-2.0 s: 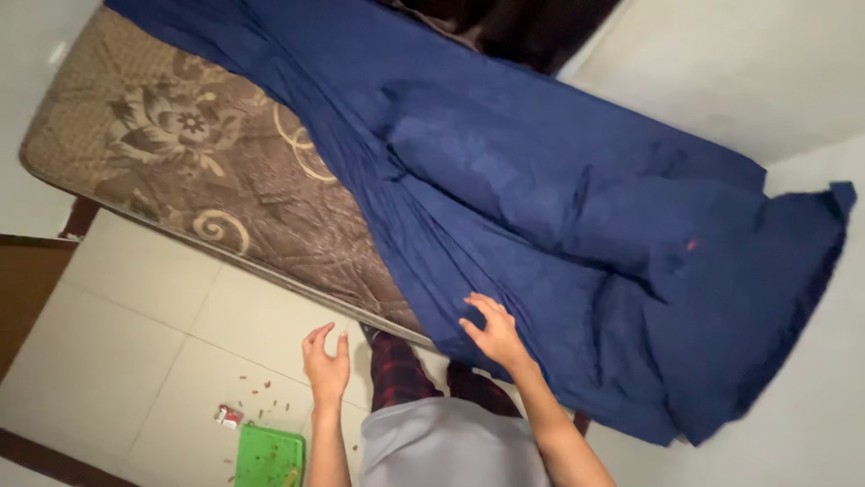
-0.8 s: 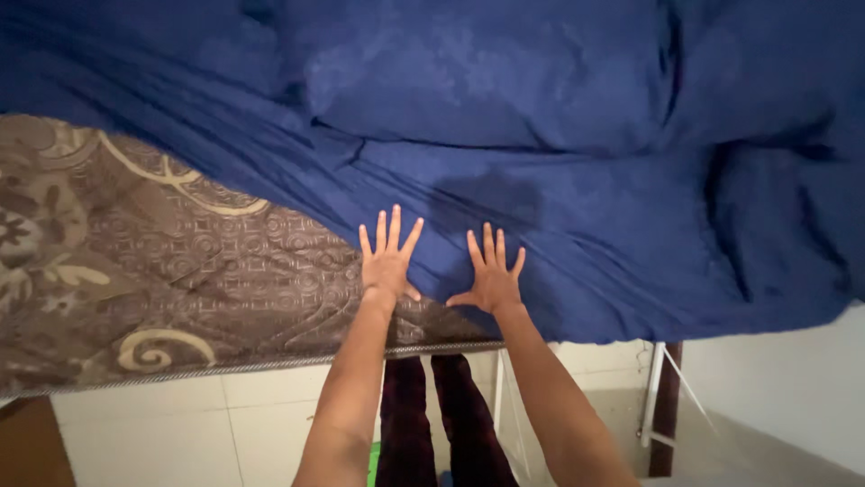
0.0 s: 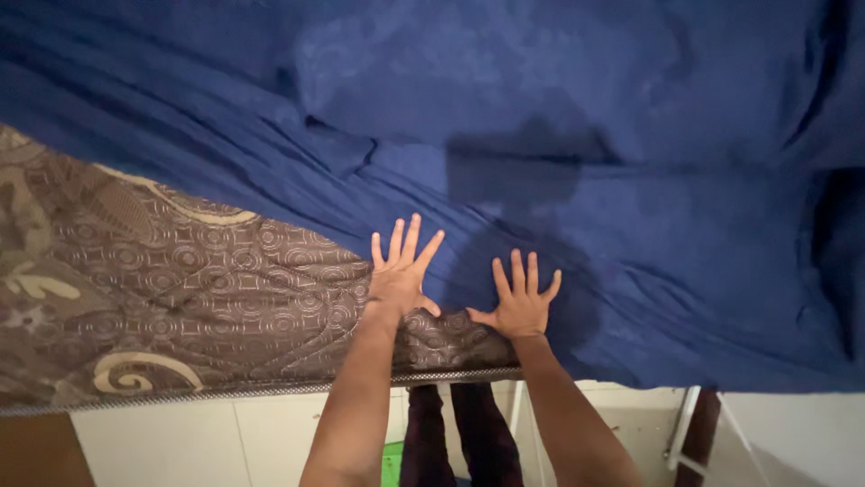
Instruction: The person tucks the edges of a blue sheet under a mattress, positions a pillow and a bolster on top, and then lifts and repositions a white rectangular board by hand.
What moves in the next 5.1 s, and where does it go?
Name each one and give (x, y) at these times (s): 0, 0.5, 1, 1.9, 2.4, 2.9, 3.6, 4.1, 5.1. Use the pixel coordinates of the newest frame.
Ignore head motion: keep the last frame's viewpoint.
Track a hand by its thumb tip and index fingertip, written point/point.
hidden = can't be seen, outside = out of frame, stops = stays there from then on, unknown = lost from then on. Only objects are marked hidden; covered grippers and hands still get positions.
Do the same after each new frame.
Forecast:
blue bed sheet: (372, 176) (401, 144) (391, 153) (399, 155) (411, 159) (403, 163) (346, 179) (332, 176) (308, 219)
left hand: (436, 318)/(441, 230) (437, 313)/(437, 247) (413, 325)/(417, 300) (430, 319)/(415, 289) (420, 337)/(413, 322) (401, 459)/(412, 441) (424, 459)/(364, 419) (376, 460)/(384, 431) outside
right hand: (468, 310)/(496, 260) (486, 290)/(490, 277) (446, 347)/(472, 319) (446, 324)/(458, 285) (462, 337)/(471, 319) (470, 428)/(470, 416) outside outside outside

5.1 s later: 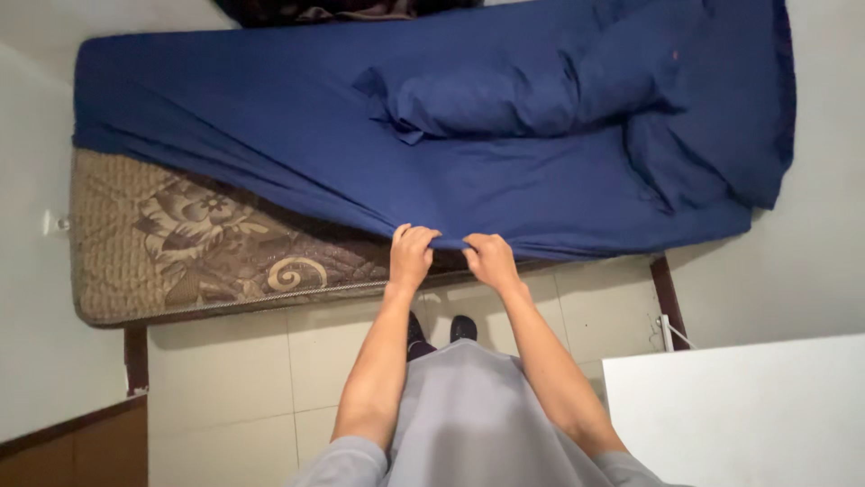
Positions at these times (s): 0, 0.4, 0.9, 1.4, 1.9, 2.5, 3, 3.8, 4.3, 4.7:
blue bed sheet: (399, 156) (406, 167) (414, 172) (416, 156) (386, 163) (369, 180) (359, 170) (321, 152) (313, 169) (304, 181)
left hand: (427, 245)/(436, 230) (436, 238)/(439, 228) (444, 260)/(443, 240) (447, 228)/(453, 224) (391, 260)/(382, 249) (355, 303)/(343, 269) (328, 308)/(322, 295) (256, 257)/(254, 244) (232, 300)/(228, 290) (226, 312)/(227, 307)
right hand: (466, 247)/(464, 244) (475, 229)/(475, 225) (480, 250)/(480, 254) (485, 228)/(493, 240) (420, 286)/(413, 254) (389, 315)/(394, 305) (358, 297)/(355, 280) (309, 267)/(312, 250) (281, 321)/(284, 297) (251, 327)/(250, 304)

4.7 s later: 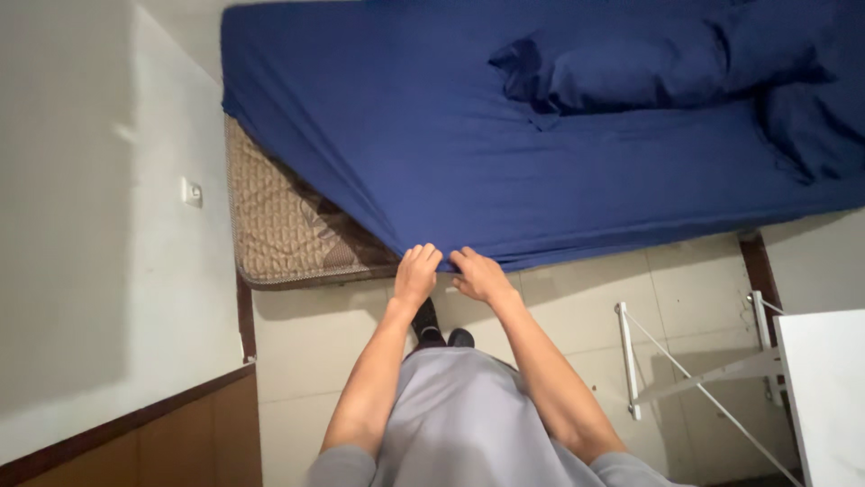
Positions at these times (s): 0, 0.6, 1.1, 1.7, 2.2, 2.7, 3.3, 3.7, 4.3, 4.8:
blue bed sheet: (520, 135) (534, 152) (512, 152) (466, 134) (465, 131) (483, 140) (473, 131) (449, 131) (424, 140) (430, 135)
left hand: (431, 267)/(436, 261) (453, 286)/(457, 268) (414, 283)/(421, 273) (376, 267)/(380, 252) (376, 295)/(380, 279) (361, 289)/(360, 273) (348, 267)/(354, 250) (322, 248)/(326, 244) (308, 223)/(313, 210) (269, 247)/(270, 228)
right hand: (455, 282)/(454, 259) (474, 309)/(474, 279) (457, 313)/(464, 301) (374, 285)/(367, 242) (370, 300)/(374, 273) (362, 292)/(373, 281) (368, 284)/(366, 257) (352, 282)/(354, 253) (306, 264)/(301, 241) (304, 259)/(317, 242)

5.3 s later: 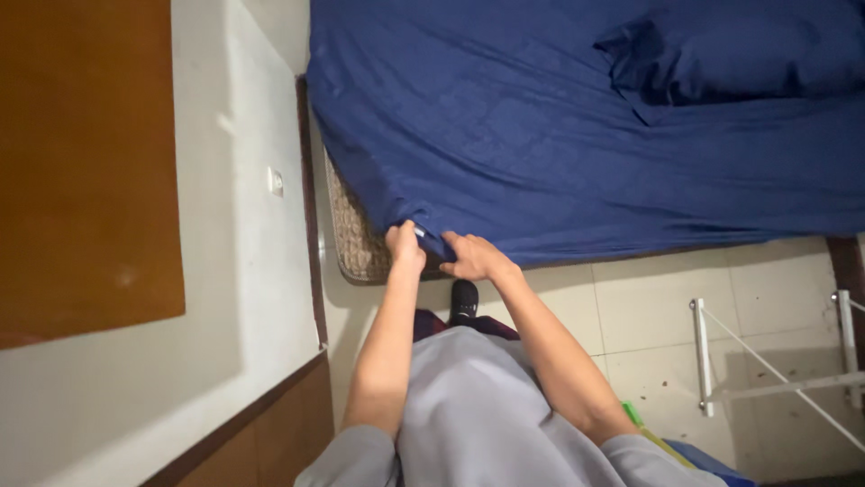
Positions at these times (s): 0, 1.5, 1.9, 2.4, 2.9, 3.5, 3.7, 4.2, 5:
blue bed sheet: (608, 122) (570, 174) (514, 165) (468, 199) (467, 214) (601, 134) stops
left hand: (412, 217)/(410, 212) (380, 274)/(387, 271) (359, 260)/(368, 258) (341, 271)/(345, 264) (351, 289)/(351, 284) (362, 295)/(353, 293) (370, 340)/(368, 339) (433, 344)/(434, 339) (537, 327)/(536, 321)
right hand: (445, 268)/(447, 235) (393, 318)/(392, 288) (387, 295)/(389, 270) (362, 299)/(359, 276) (368, 314)/(365, 300) (389, 325)/(386, 304) (401, 362)/(405, 345) (468, 366)/(477, 353) (612, 361)/(628, 345)

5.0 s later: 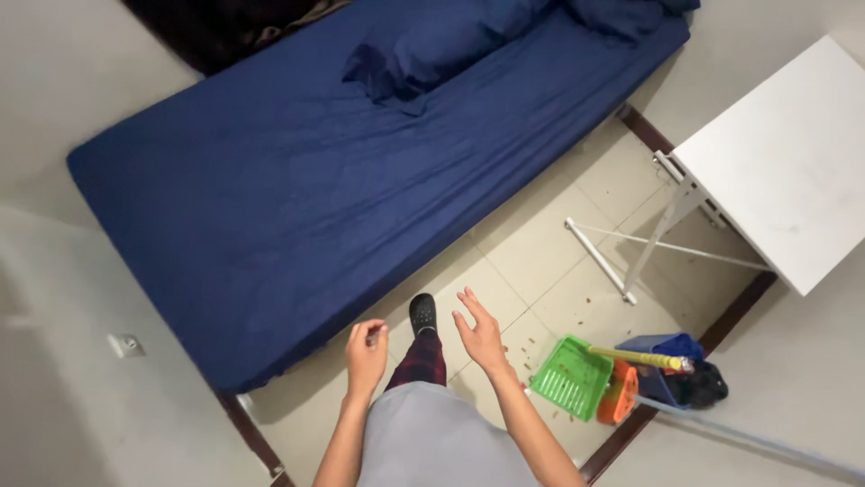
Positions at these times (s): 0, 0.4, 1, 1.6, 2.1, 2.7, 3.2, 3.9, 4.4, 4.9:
blue bed sheet: (378, 142) (378, 142) (378, 142) (428, 170) (428, 162) (432, 118) stops
left hand: (384, 328)/(381, 324) (408, 266)/(408, 268) (468, 243)/(474, 249) (456, 229)/(464, 238) (475, 247)/(484, 254) (497, 244)/(496, 248) (536, 201)/(536, 205) (593, 96)/(591, 104) (574, 19)/(570, 28) outside
right hand: (456, 315)/(460, 294) (495, 237)/(499, 220) (546, 203)/(542, 203) (498, 194)/(501, 203) (505, 209)/(511, 216) (543, 201)/(532, 197) (622, 157)/(612, 159) (703, 72)/(692, 76) (679, 13)/(674, 16) outside

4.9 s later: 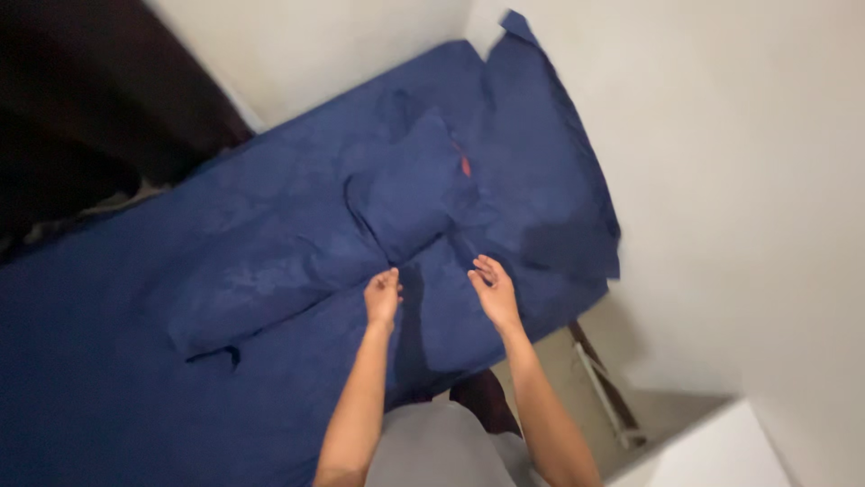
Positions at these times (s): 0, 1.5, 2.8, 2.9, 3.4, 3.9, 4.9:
long blue bolster: (331, 250) (283, 316) (297, 321) stops
blue pillow: (534, 176) (534, 176) (486, 166) (491, 162) (510, 147) (491, 84) (514, 158)
left hand: (396, 268)/(397, 271) (279, 341)/(295, 356) (505, 235)/(504, 237) (510, 233)/(508, 235) (502, 223)/(538, 237) (488, 186)/(516, 175) (532, 206)/(490, 200)
right hand: (471, 275)/(480, 258) (405, 269)/(416, 255) (556, 189)/(561, 189) (556, 178)/(558, 168) (594, 141)/(592, 129) (604, 123)/(608, 106) (586, 178)/(615, 153)

